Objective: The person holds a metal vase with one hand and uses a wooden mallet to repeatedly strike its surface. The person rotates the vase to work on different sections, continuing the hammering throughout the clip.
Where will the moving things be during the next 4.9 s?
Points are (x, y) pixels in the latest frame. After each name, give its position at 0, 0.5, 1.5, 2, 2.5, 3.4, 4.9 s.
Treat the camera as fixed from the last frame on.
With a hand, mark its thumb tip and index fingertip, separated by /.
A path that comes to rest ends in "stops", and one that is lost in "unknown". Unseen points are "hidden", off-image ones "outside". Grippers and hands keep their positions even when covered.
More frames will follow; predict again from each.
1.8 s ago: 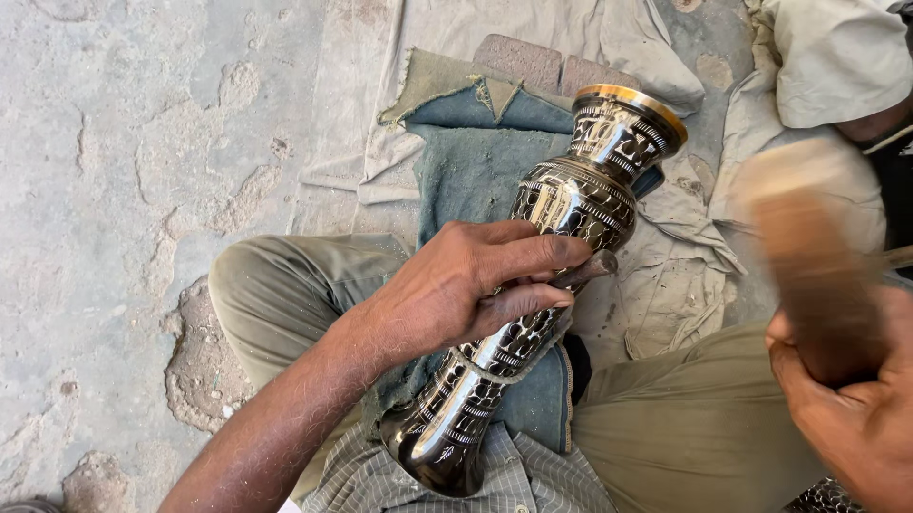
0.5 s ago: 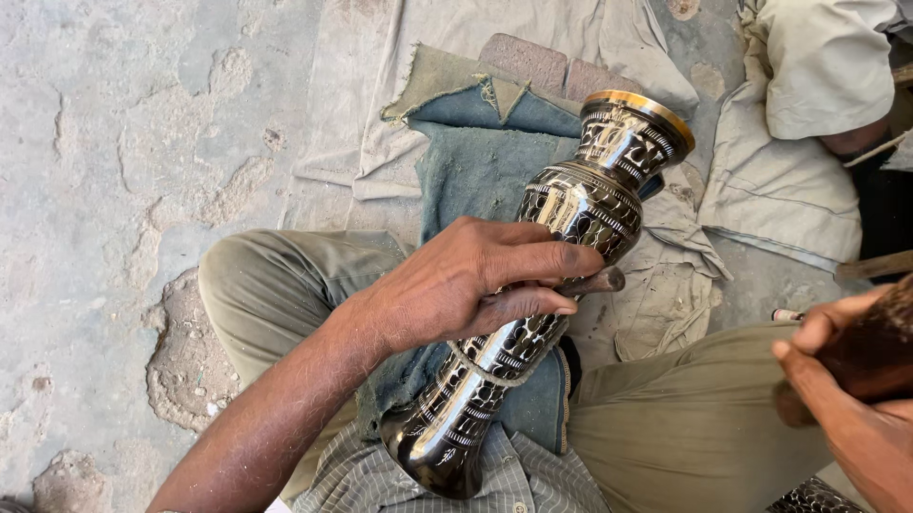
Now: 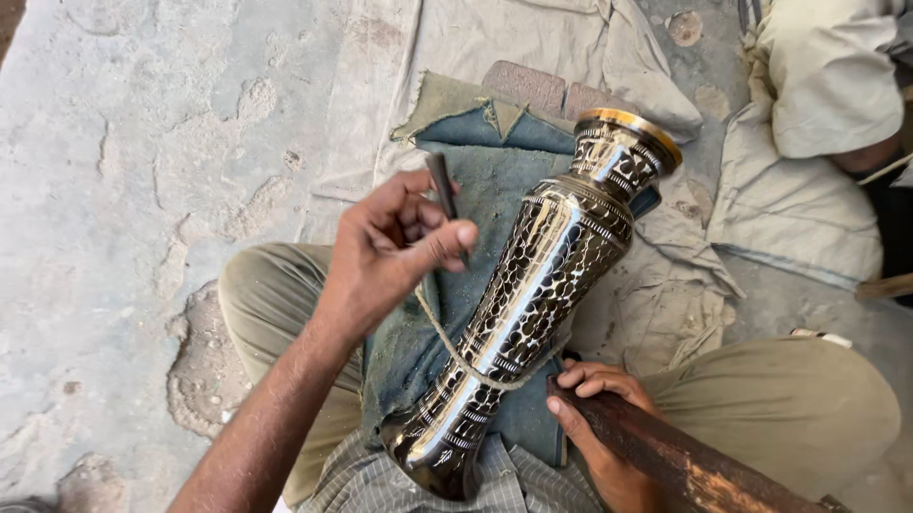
wooden mallet: (685, 463) (780, 368) (751, 203) (723, 216) (681, 240) (784, 283) (748, 164)
small metal chisel: (448, 204) (621, 277) (605, 235) (621, 249) (633, 261) (639, 283) (498, 294)
left hand: (476, 232)/(469, 190) (612, 299)/(621, 262) (598, 261)/(601, 224) (611, 276)/(618, 240) (623, 288)/(632, 251) (622, 307)/(641, 264) (522, 316)/(509, 296)
right hand: (566, 405)/(597, 389) (666, 399)/(692, 379) (750, 301)/(762, 284) (745, 296)/(770, 228) (734, 300)/(744, 234) (757, 366)/(779, 324) (703, 215)/(715, 197)

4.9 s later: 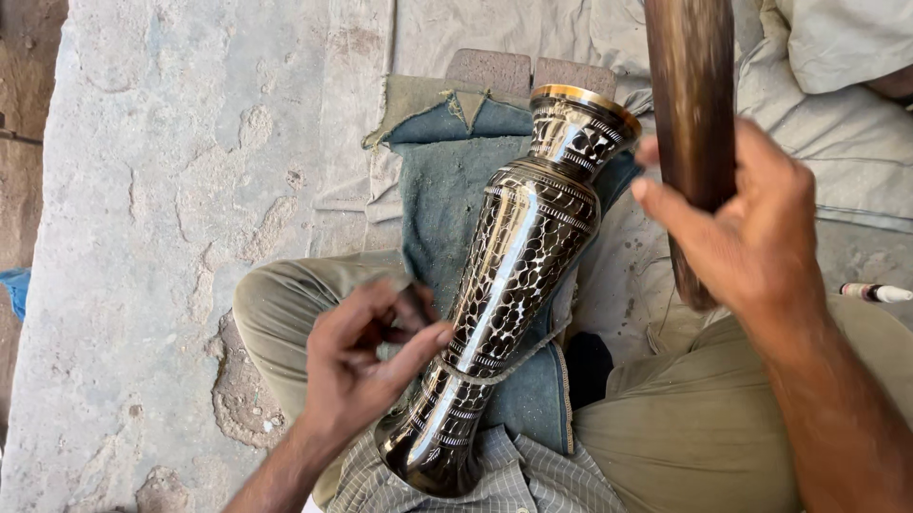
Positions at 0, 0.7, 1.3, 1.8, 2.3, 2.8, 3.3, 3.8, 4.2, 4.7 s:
wooden mallet: (692, 114) (613, 28) (609, 41) (687, 71) (796, 285) (694, 314) (744, 253) (853, 240) (678, 303) (693, 293)
small metal chisel: (414, 311) (401, 325) (406, 284) (528, 254) (579, 268) (558, 258) (562, 260) (564, 255) (559, 265) (570, 267)
left hand: (443, 333)/(429, 311) (419, 335)/(410, 318) (419, 294)/(417, 272) (531, 295)/(534, 249) (553, 299)/(575, 254) (548, 285)/(560, 240) (546, 288)/(558, 247) (549, 283)/(561, 236) (550, 288)/(564, 243) (553, 294)/(572, 250)
right hand: (647, 187)/(660, 162) (587, 110)/(637, 57) (586, 126)/(630, 98) (621, 150)/(663, 128) (705, 398)/(741, 343) (730, 385)/(744, 339) (725, 366)/(743, 325) (714, 358)/(740, 327) (720, 364)/(746, 331) (714, 371)/(735, 333)

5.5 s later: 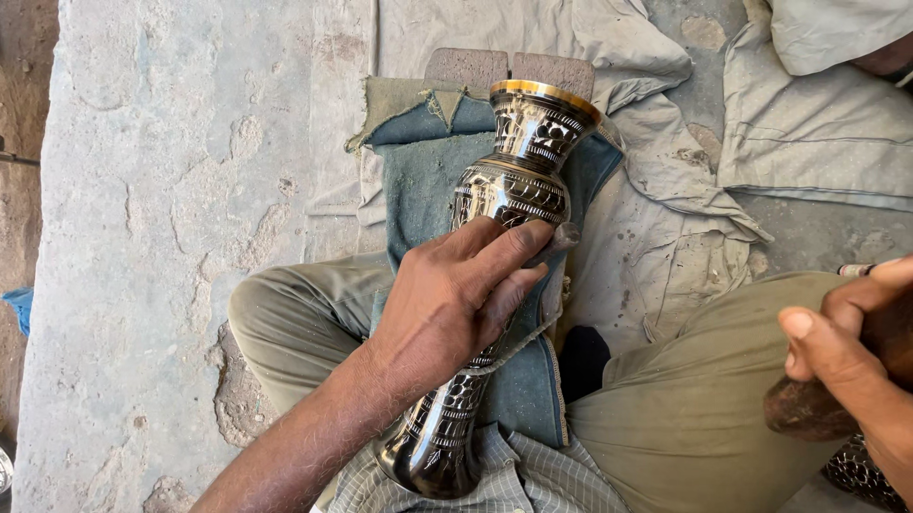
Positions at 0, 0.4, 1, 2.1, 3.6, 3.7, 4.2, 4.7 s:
engraved metal vase: (486, 281) (486, 281) (496, 282) (497, 255) stops
wooden mallet: (856, 373) (753, 163) (639, 38) (845, 377) (736, 394) (863, 382) (881, 391) (908, 406)
small metal chisel: (551, 245) (435, 266) (412, 336) (584, 327) stops
left hand: (538, 277)/(549, 228) (461, 303)/(444, 269) (428, 351)/(423, 325) (557, 352)/(591, 309) (543, 329)/(598, 310) (550, 331)/(593, 313) (560, 343)/(601, 302) (557, 348)/(592, 307)
right hand: (787, 315)/(828, 304) (671, 257)/(688, 226) (593, 117)/(648, 85) (730, 449)/(756, 427) (734, 480)/(743, 423) (735, 451)/(759, 415) (778, 443)/(790, 415) (767, 430)/(797, 417)

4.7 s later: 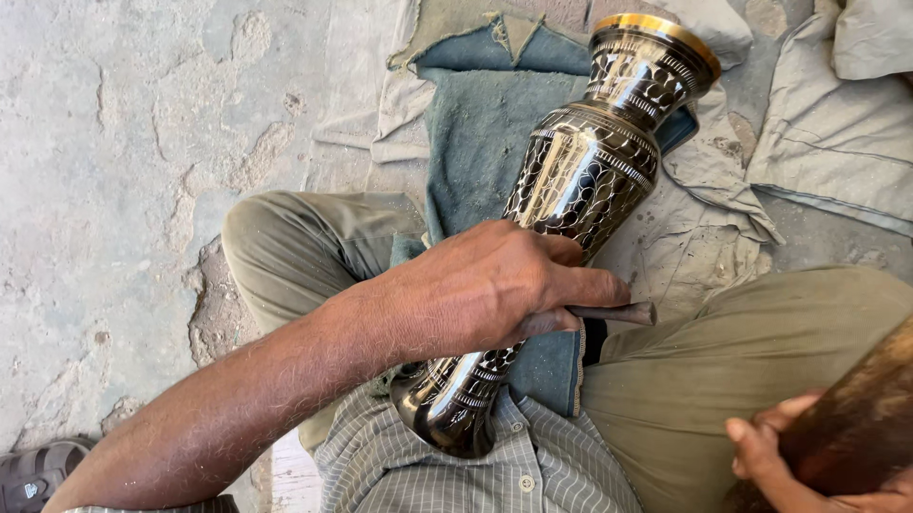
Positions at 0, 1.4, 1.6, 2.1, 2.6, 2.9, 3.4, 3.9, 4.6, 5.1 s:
wooden mallet: (856, 420) (777, 408) (754, 410) (783, 416) (907, 497) (732, 394) (901, 352) (813, 285) outside (759, 298)
small metal chisel: (613, 312) (618, 325) (618, 328) (620, 328) (623, 325) (605, 295) (568, 257) (582, 273) (593, 273) (582, 277)
left hand: (581, 330)/(619, 297) (582, 353)/(646, 315) (578, 355)/(641, 321) (580, 353)/(639, 318) (582, 346)/(644, 312) (586, 325)/(631, 275) (564, 299)/(578, 243) (564, 310)/(585, 255) (570, 310)/(597, 253) (567, 311)/(593, 258)
right hand: (730, 426)/(757, 417) (737, 467)/(795, 413) (731, 469)/(776, 416) (755, 473)/(794, 422) (761, 458)/(790, 410) (680, 474)/(709, 432) (772, 393)/(786, 321) (827, 368)/(835, 314) (838, 324)/(856, 304) (838, 358)/(846, 307)

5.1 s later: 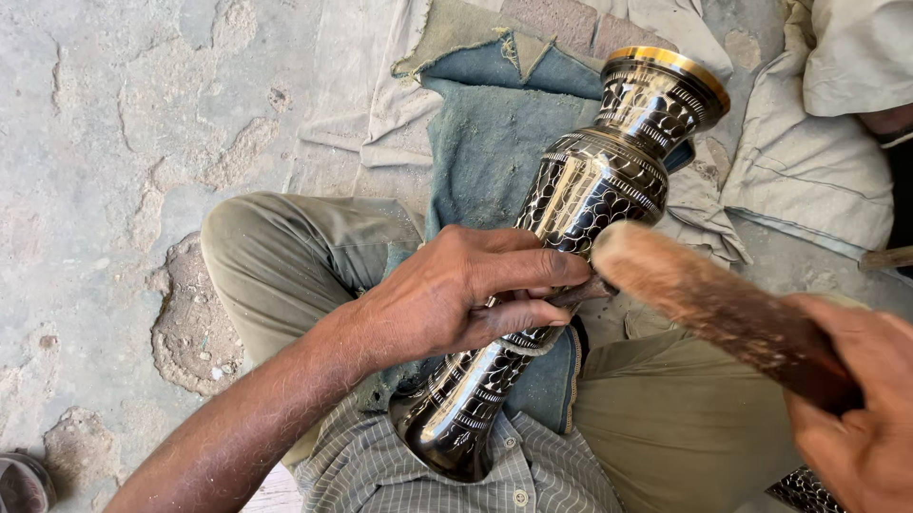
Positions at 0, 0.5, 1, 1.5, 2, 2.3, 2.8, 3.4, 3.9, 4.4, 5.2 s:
wooden mallet: (728, 313) (736, 302) (739, 314) (749, 318) (775, 289) (898, 275) (903, 290) (779, 304) (871, 286) (867, 289) (723, 307)
small metal chisel: (579, 292) (584, 289) (579, 292) (574, 296) (585, 276) (588, 283) (585, 285) (585, 285) (585, 284) (561, 284) (568, 295)
left hand: (563, 325)/(590, 273) (562, 325)/(590, 271) (559, 327)/(588, 267) (556, 331)/(587, 276) (572, 317)/(598, 265) (566, 322)/(601, 267) (566, 324)/(597, 270) (567, 320)/(603, 270) (571, 316)/(607, 266) (553, 328)/(565, 275) (555, 332)/(574, 278)
right hand: (797, 373)/(806, 325) (779, 366)/(803, 318) (791, 355)/(806, 324) (811, 367)/(819, 349) (827, 353)/(820, 314) (824, 358)/(835, 339) (811, 359)/(823, 319) (813, 358)/(827, 314) (822, 365)/(835, 327) (785, 365)/(798, 346) (791, 359)/(799, 342)

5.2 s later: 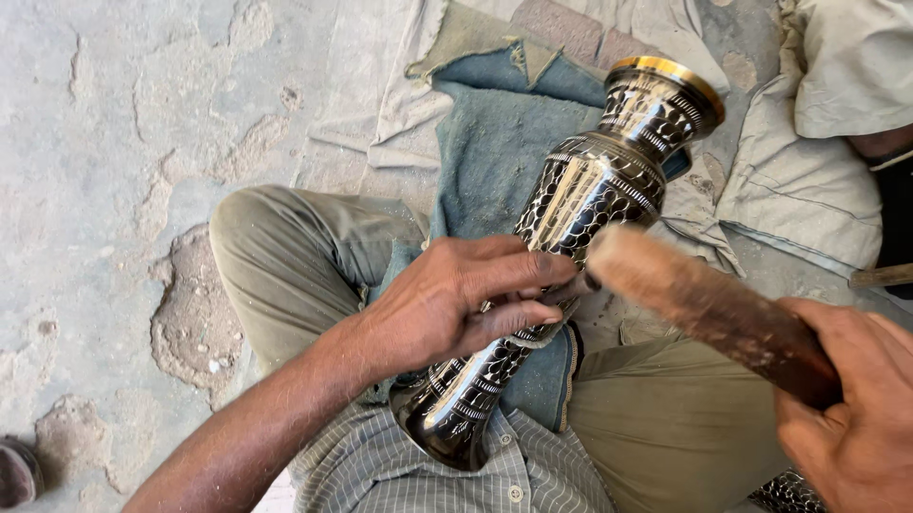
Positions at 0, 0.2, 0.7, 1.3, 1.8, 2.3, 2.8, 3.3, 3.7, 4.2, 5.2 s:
wooden mallet: (716, 313) (859, 381) (868, 341) (719, 350) (807, 368) (878, 401) (816, 472) (671, 363) (685, 395) (726, 352) (746, 388)
small metal chisel: (568, 289) (587, 300) (590, 299) (589, 308) (599, 318) (604, 324) (421, 202) (314, 235) (464, 223) (551, 249) (603, 295)
left hand: (554, 325)/(574, 273) (573, 331)/(598, 283) (572, 328)/(596, 278) (571, 335)/(604, 291) (574, 341)/(613, 302) (573, 350)/(621, 314) (458, 233)/(455, 212) (332, 242)/(326, 214) (480, 269)/(476, 231) (553, 295)/(567, 243) (578, 317)/(625, 278)
right hand: (781, 365)/(790, 348) (777, 367)/(793, 380) (776, 391)/(809, 346) (757, 396)/(782, 349) (778, 412)/(795, 394) (772, 408)/(825, 381) (710, 420)/(771, 381) (569, 369)/(589, 351) (532, 376)/(564, 361) (571, 395)/(598, 375) (751, 448)/(770, 401)

